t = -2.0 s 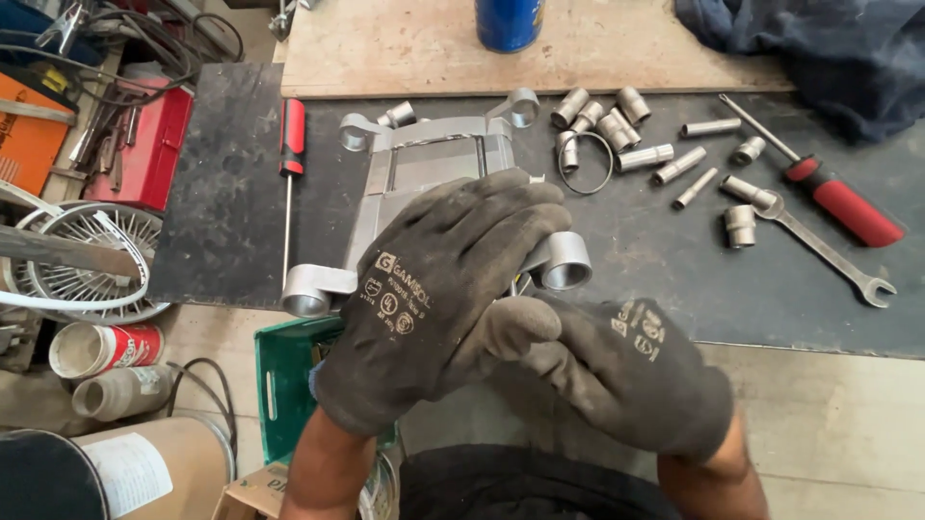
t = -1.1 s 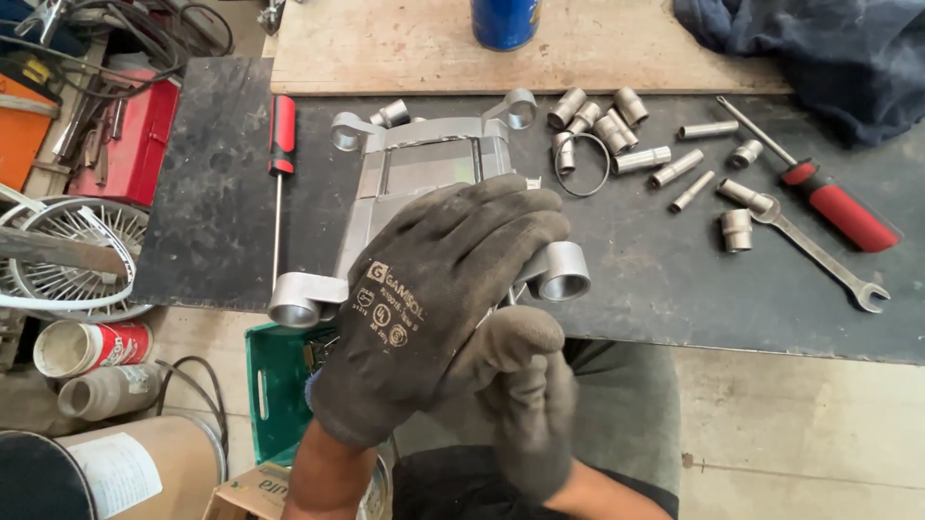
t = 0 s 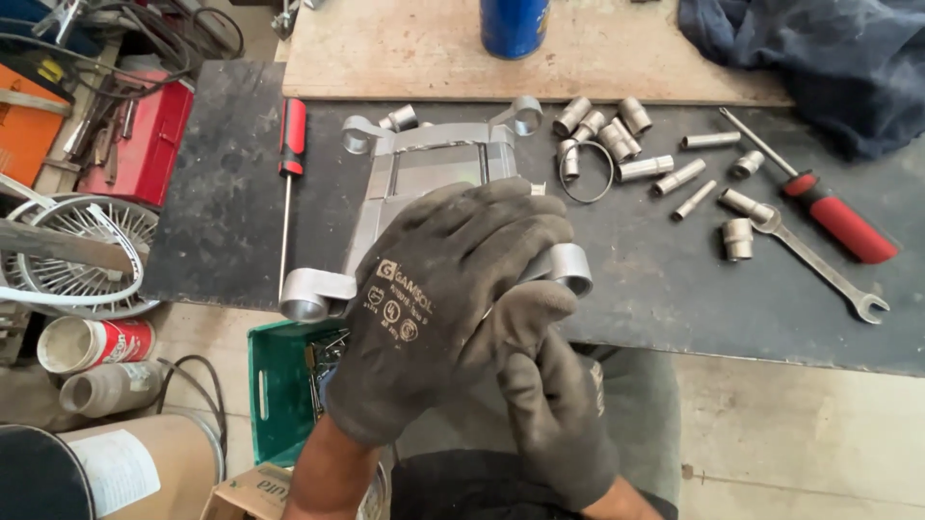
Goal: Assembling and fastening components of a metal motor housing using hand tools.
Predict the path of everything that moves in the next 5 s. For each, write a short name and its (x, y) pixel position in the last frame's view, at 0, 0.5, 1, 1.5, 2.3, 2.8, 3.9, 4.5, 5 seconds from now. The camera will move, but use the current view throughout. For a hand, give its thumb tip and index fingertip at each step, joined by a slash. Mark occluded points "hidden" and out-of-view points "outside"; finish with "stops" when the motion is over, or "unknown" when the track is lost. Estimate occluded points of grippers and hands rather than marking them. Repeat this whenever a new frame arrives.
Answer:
ratchet wrench with red and black handle: hidden hidden hidden hidden hidden hidden hidden (599, 254) (662, 261)
thin long steel socket: (694, 199) (694, 199) (694, 199) (694, 199) (694, 199) (694, 199) (694, 199) (694, 199) (671, 197)
left hand: (572, 294)/(562, 223) (569, 296)/(562, 228) (561, 289)/(562, 236) (569, 293)/(563, 228) (561, 306)/(554, 237) (569, 305)/(565, 221) (562, 298)/(560, 219) (556, 290)/(567, 228) (546, 280)/(560, 230)
right hand: (513, 359)/(507, 364) (524, 363)/(536, 335) (526, 373)/(524, 338) (513, 374)/(521, 371) (487, 366)/(512, 341) (545, 364)/(559, 342) (524, 349)/(531, 316) (635, 266)/(610, 228) (687, 204)/(688, 176)

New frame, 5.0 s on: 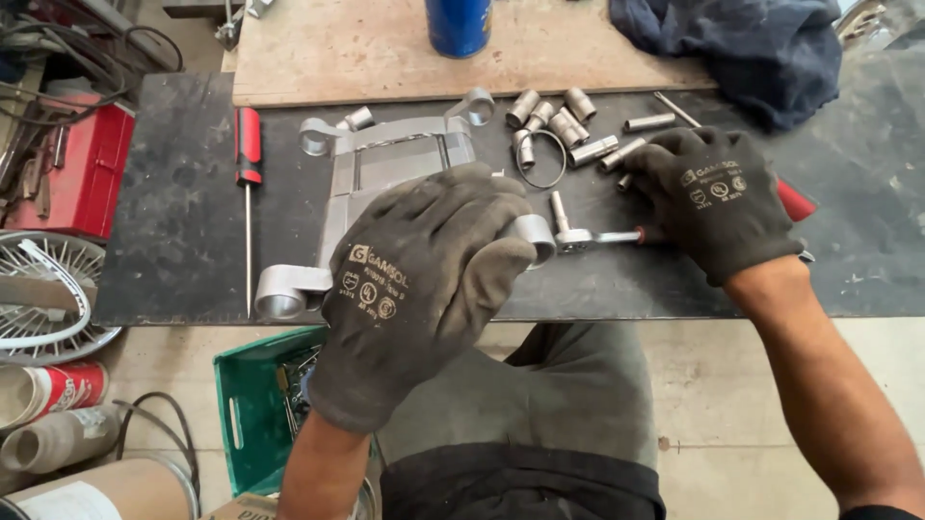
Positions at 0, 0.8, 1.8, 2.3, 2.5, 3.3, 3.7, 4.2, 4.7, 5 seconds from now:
silver metal motor housing: (405, 195) (404, 194) (408, 189) (411, 189) (412, 189) (414, 192) (408, 192) (457, 183) (518, 161) (536, 163)
ratchet wrench with red and black handle: (614, 237) (614, 237) (614, 237) (614, 237) (614, 237) (614, 237) (586, 240) (605, 220) (669, 208) (676, 210)
thin long steel socket: (626, 181) (548, 313) hidden hidden hidden hidden hidden hidden hidden hidden
left hand: (524, 251)/(530, 209) (523, 266)/(522, 212) (527, 277)/(530, 212) (527, 273)/(530, 206) (525, 264)/(531, 205) (513, 307)/(540, 219) (515, 314)/(541, 222) (551, 302)/(555, 220) (589, 284)/(555, 226) (598, 287)/(556, 228)
right hand: (640, 186)/(639, 160) (539, 312)/(554, 291) (505, 340)/(527, 339) (506, 343)/(529, 340) (507, 346)/(526, 332) (499, 316)/(514, 291) (580, 263)/(584, 219) (580, 246)/(588, 223) (612, 229)/(622, 255) (609, 251)/(619, 260)

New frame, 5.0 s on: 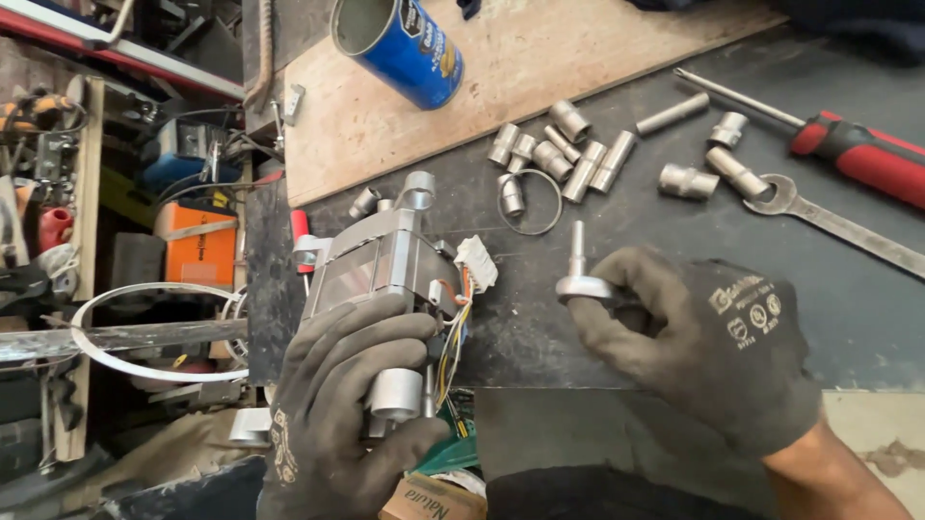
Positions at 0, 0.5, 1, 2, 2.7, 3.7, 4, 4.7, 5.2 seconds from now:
silver metal motor housing: (370, 299) (292, 355) (315, 338) (343, 334) (352, 326) (262, 366) stops
ratchet wrench with red and black handle: (590, 289) (652, 107) (558, 347) (368, 490) (450, 424) (367, 466) (351, 471) (344, 471) (378, 463)
thin long steel socket: hidden (647, 105) (620, 117) stops
left hand: (447, 427)/(417, 352) (392, 464)/(405, 363) (433, 423)/(424, 421) (426, 405)/(445, 379) (439, 427)/(459, 388) (312, 426)/(335, 408) (319, 415)/(333, 410) (312, 431)/(335, 405) (314, 422)/(336, 408)
right hand: (576, 311)/(593, 320) (666, 94)/(670, 176) (553, 337)/(571, 347) (419, 478)/(425, 357) (490, 418)/(499, 325) (430, 466)/(444, 411) (414, 477)/(428, 415) (410, 472)/(425, 421) (432, 462)/(444, 413)

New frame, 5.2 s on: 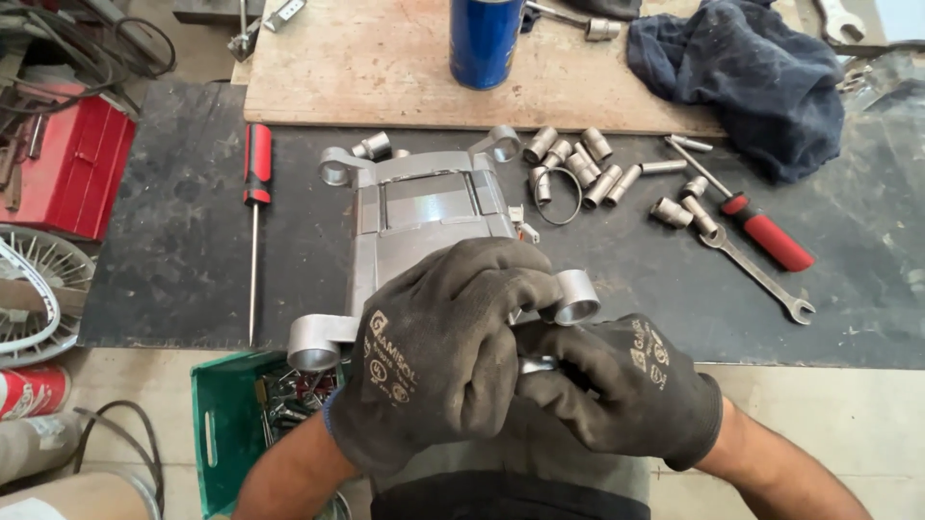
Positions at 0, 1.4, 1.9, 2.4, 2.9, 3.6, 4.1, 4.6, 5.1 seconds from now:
ratchet wrench with red and black handle: (538, 367) (532, 366) (528, 364) (530, 354) (527, 356) (536, 344) (543, 339) (537, 340) (604, 354)
left hand: (488, 312)/(549, 291) (494, 322)/(546, 293) (495, 308)/(543, 291) (498, 312)/(546, 285) (500, 317)/(548, 284) (508, 309)/(520, 296) (513, 302)/(550, 277) (505, 300)/(532, 289) (509, 286)/(556, 275)
right hand: (525, 393)/(525, 350) (531, 383)/(519, 351) (529, 379)/(513, 351) (534, 363)/(515, 337) (549, 361)/(512, 334) (539, 347)/(516, 337) (575, 339)/(523, 315) (542, 337)/(514, 329) (589, 359)/(588, 317)

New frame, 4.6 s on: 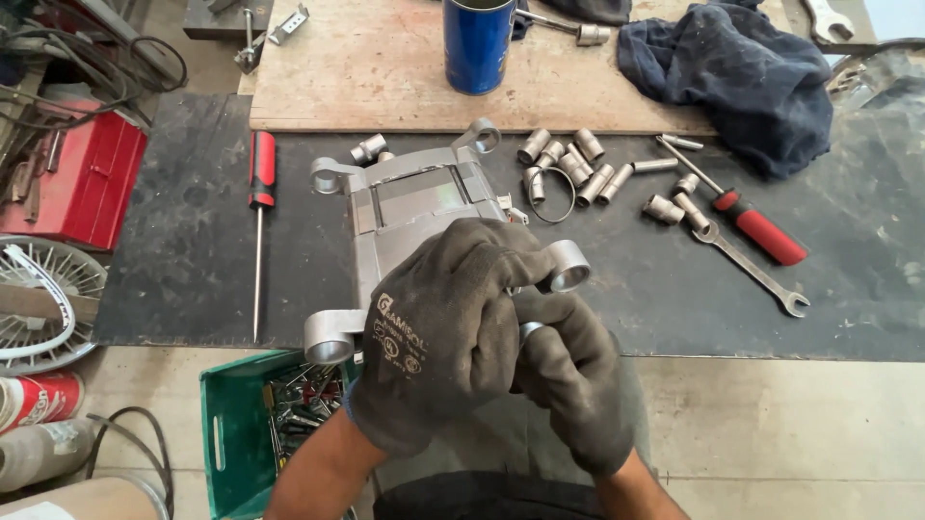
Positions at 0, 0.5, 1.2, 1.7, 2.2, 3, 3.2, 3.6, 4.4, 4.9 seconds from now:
silver metal motor housing: (431, 231) (441, 229) (480, 230) (474, 232) (440, 241) (406, 237) (409, 233) (414, 244) (529, 261) (507, 260)
ratchet wrench with red and black handle: (530, 332) (596, 346) (542, 323) (517, 326) (524, 316) (527, 325) (522, 327) (540, 328) (615, 425) (584, 439)
left hand: (494, 290)/(520, 278) (496, 275)/(542, 264) (500, 266)/(540, 255) (497, 269)/(539, 252) (372, 347)/(372, 309) (316, 292)/(385, 307) (321, 291)/(384, 305) (322, 314)/(400, 287) (636, 328)/(624, 328) (513, 452)/(520, 431)
right hand: (535, 330)/(509, 323) (582, 350)/(581, 310) (532, 360)/(524, 307) (498, 343)/(521, 292) (507, 325)/(533, 309) (516, 344)/(539, 304) (509, 353)/(535, 304) (521, 356)/(528, 295) (640, 401)/(613, 359) (637, 381)/(600, 350)

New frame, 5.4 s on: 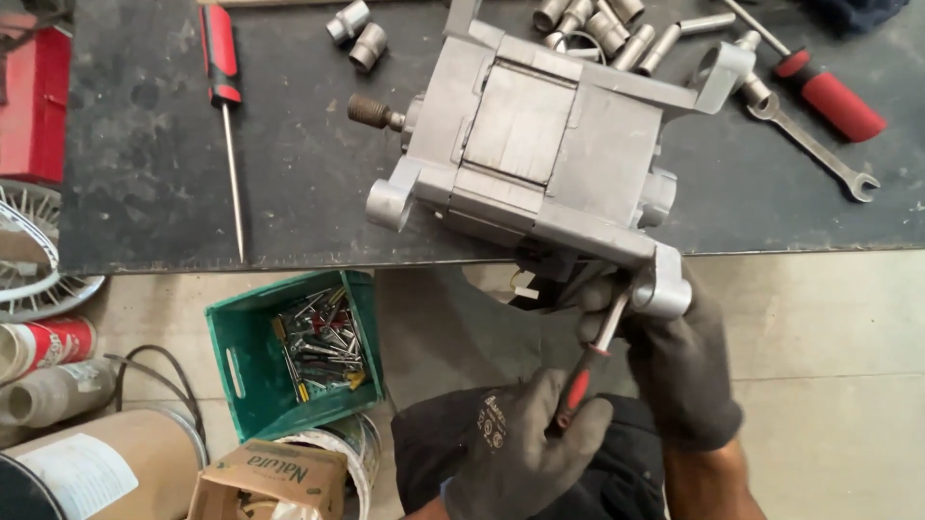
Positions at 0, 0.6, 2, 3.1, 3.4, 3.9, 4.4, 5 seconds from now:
silver metal motor housing: (535, 152) (551, 152) (554, 150) (549, 146) (544, 152) (524, 144) (531, 150) (540, 162)
ratchet wrench with red and black handle: (596, 351) (603, 326) (605, 353) (587, 335) (569, 354) (554, 384) (635, 385) (618, 386)
left hand: (602, 406)/(569, 421) (587, 359)/(585, 372) (586, 396)/(560, 418) (565, 377)/(550, 395) (562, 393)/(527, 409) (439, 170)/(376, 79) (408, 162)/(451, 144) (398, 167)/(448, 150)
right hand: (631, 283)/(623, 276) (627, 288)/(622, 264) (642, 297)/(616, 284) (630, 295)/(604, 300) (608, 311)/(583, 300) (589, 297)/(603, 303) (627, 287)/(656, 316) (647, 346)/(651, 339)

